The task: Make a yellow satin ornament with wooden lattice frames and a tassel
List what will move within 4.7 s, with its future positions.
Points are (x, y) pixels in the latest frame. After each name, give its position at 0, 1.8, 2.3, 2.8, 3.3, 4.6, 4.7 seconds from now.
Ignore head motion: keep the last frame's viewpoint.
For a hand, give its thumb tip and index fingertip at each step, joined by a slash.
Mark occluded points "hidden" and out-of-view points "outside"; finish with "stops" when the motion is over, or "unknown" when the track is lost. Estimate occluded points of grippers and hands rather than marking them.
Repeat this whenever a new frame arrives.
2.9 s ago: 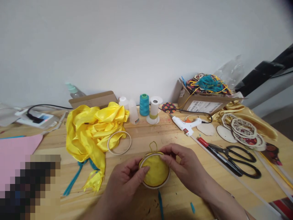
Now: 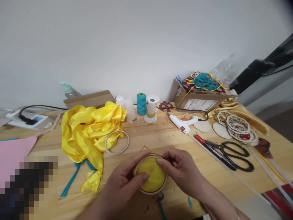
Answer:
round yellow satin ornament with wooden frame and teal tassel: (151, 174) (141, 163) (144, 165) (146, 167) (153, 174) (154, 178) (153, 176)
black scissors: (226, 152) hidden (191, 155) (180, 147) stops
left hand: (148, 172)/(151, 153) (142, 159)/(135, 146) (141, 163)/(137, 149) (142, 166)/(143, 153) (149, 174)/(159, 165) (150, 178)/(154, 167) (151, 177)/(149, 153)

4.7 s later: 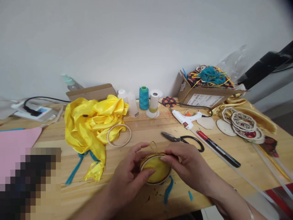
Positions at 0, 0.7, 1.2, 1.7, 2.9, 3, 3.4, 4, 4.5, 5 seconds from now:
round yellow satin ornament with wooden frame and teal tassel: (155, 169) (157, 160) (157, 161) (156, 161) (150, 156) (150, 157) (149, 158) stops
left hand: (153, 170)/(151, 147) (150, 161)/(153, 156) (150, 160)/(153, 156) (151, 160)/(152, 155) (145, 157)/(141, 148) (144, 158)/(138, 142) (143, 159)/(141, 143) (145, 161)/(143, 146) stops
right hand: (163, 156)/(166, 164) (165, 148)/(167, 156) (163, 149)/(166, 156) (162, 150)/(162, 153) (159, 150)/(156, 154) (158, 150)/(156, 155) (159, 150)/(157, 158) (164, 148)/(162, 154) (172, 171)/(170, 177) (181, 185)/(180, 195)

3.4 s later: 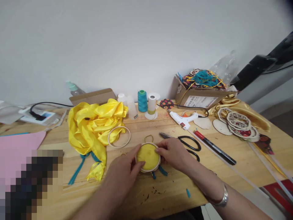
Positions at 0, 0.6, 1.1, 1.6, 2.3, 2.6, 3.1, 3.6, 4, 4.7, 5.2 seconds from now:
left hand: (142, 159)/(140, 144) (144, 160)/(142, 146) (144, 160)/(142, 147) (143, 160)/(141, 147) (146, 167)/(140, 142) (146, 169)/(141, 143) (145, 169)/(141, 144) (145, 169)/(141, 144) (146, 169)/(142, 144) (144, 172)/(139, 145) (147, 171)/(139, 144)
right hand: (157, 150)/(155, 157) (162, 147)/(161, 154) (170, 170)/(169, 176) (178, 182)/(177, 192) (157, 170)/(151, 148) (157, 171)/(151, 148) (157, 170)/(151, 147) (157, 168)/(151, 147) (156, 168)/(151, 147) (162, 168)/(159, 150) (158, 168)/(153, 147)

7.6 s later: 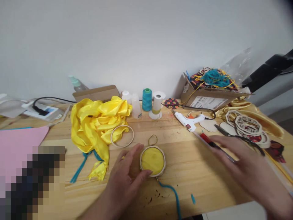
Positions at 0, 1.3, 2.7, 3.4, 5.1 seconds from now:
thin wooden ring: (122, 136) (122, 136) (127, 135) (251, 127) (233, 128)
crumpled yellow satin fabric: (98, 123) (98, 123) (98, 123) (100, 119) (92, 98)
left hand: (146, 166)/(141, 145) (148, 173)/(143, 147) (124, 153)/(134, 147) (110, 129)/(88, 105) (101, 86)/(99, 91)
right hand: (204, 153)/(197, 144) (161, 171)/(159, 146) (163, 154)/(161, 154) (245, 124)/(252, 123) (172, 160)/(164, 159)

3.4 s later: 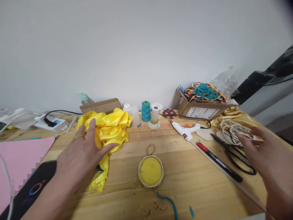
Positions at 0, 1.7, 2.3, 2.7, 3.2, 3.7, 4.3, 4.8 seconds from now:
round yellow satin ornament with wooden frame and teal tassel: (151, 172) (151, 172) (151, 172) (151, 172) (152, 171) (152, 172) (154, 175) (153, 153)
thin wooden ring: (243, 136) (227, 137) stops
crumpled yellow satin fabric: (103, 130) (98, 111) (97, 114) stops
left hand: (112, 139)/(94, 117) (106, 101)/(104, 105) (108, 111)/(95, 98) (145, 188)/(141, 154) (146, 184)/(142, 152) (149, 185)/(145, 155) (148, 187)/(148, 158) (150, 154)/(154, 148)
right hand: (236, 133)/(244, 132) (169, 169)/(162, 168) (173, 164)/(165, 158) (172, 173)/(167, 157) (173, 175)/(168, 158) (170, 168)/(166, 156) (162, 163)/(160, 170) (159, 143)/(160, 150)

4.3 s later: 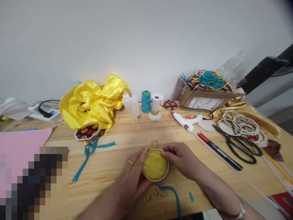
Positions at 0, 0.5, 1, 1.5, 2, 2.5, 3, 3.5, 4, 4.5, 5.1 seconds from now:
round yellow satin ornament with wooden frame and teal tassel: (155, 165) (153, 144) (151, 143) (149, 141) (149, 139) (148, 140) (147, 143) (148, 147) (149, 148) (149, 149) (148, 152)
left hand: (148, 175)/(148, 149) (150, 144)/(154, 139) (149, 143)/(151, 135) (144, 142)/(146, 134) (144, 141)/(145, 133) (144, 142)/(146, 135) (140, 138)/(144, 132) (142, 140)/(146, 135) (144, 141)/(148, 137) stops
right hand: (162, 153)/(161, 160) (160, 133)/(160, 141) (157, 134)/(156, 140) (156, 134)/(161, 144) (155, 137)/(162, 142) (156, 137)/(163, 142) (156, 141)/(161, 145) (156, 144)/(162, 147) (157, 145)/(164, 147) (157, 148)/(163, 150) (156, 149)/(162, 150)

